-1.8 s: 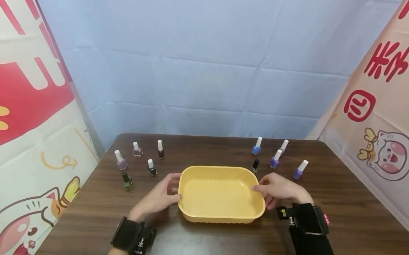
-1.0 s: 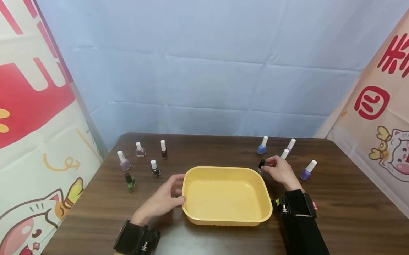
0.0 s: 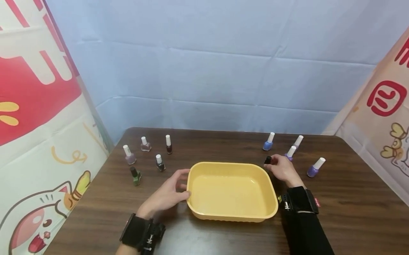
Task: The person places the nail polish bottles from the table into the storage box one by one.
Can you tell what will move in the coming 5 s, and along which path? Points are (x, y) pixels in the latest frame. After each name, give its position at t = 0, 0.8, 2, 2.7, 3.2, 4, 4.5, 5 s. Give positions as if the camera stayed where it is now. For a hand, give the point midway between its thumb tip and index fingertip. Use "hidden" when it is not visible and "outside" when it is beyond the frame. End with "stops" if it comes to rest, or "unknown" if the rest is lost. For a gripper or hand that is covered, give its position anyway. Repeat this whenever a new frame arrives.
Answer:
gray nail polish with black cap: (267, 163) (269, 161) (255, 153) (217, 166) (205, 173) (201, 177) stops
right hand: (271, 164) (274, 162) (260, 154) (221, 165) (210, 172) (206, 175) stops

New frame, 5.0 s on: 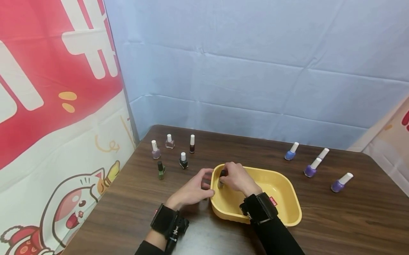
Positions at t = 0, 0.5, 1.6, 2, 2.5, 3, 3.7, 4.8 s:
left hand: (220, 181) (220, 181) (219, 181) (219, 181) (218, 167) (222, 166) stops
right hand: (226, 177) (226, 178) (226, 178) (232, 173) (268, 160) (316, 152) (363, 171) (346, 183)

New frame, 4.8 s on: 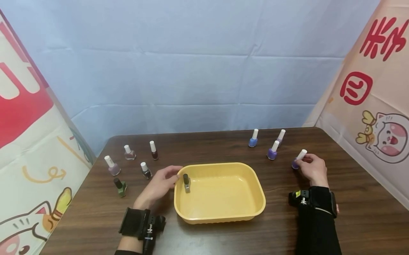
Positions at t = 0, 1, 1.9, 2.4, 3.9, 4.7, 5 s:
purple nail polish with white cap: (298, 160) (299, 160) (301, 152) (289, 145) (229, 156) (209, 170) (205, 174)
right hand: (303, 158) (304, 159) (305, 150) (293, 145) (234, 157) (213, 171) (209, 174)

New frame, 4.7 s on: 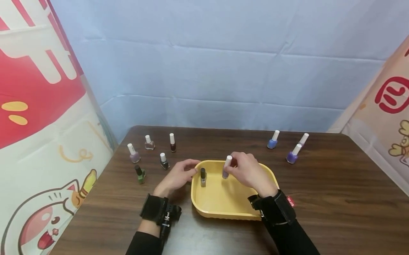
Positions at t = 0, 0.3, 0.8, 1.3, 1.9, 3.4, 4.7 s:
purple nail polish with white cap: (227, 167) (223, 170) (219, 174) stops
right hand: (231, 168) (226, 171) (223, 174) (225, 174) (224, 174) (241, 155) (307, 148)

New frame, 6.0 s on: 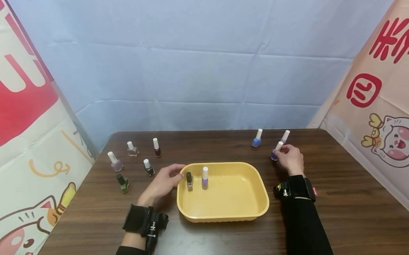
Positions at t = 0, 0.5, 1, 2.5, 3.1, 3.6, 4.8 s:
deep violet nail polish with white cap: (276, 152) (276, 152) (276, 152) (277, 145) (274, 139) (270, 137) (247, 144)
right hand: (282, 150) (282, 150) (282, 150) (283, 143) (281, 137) (275, 135) (253, 143)

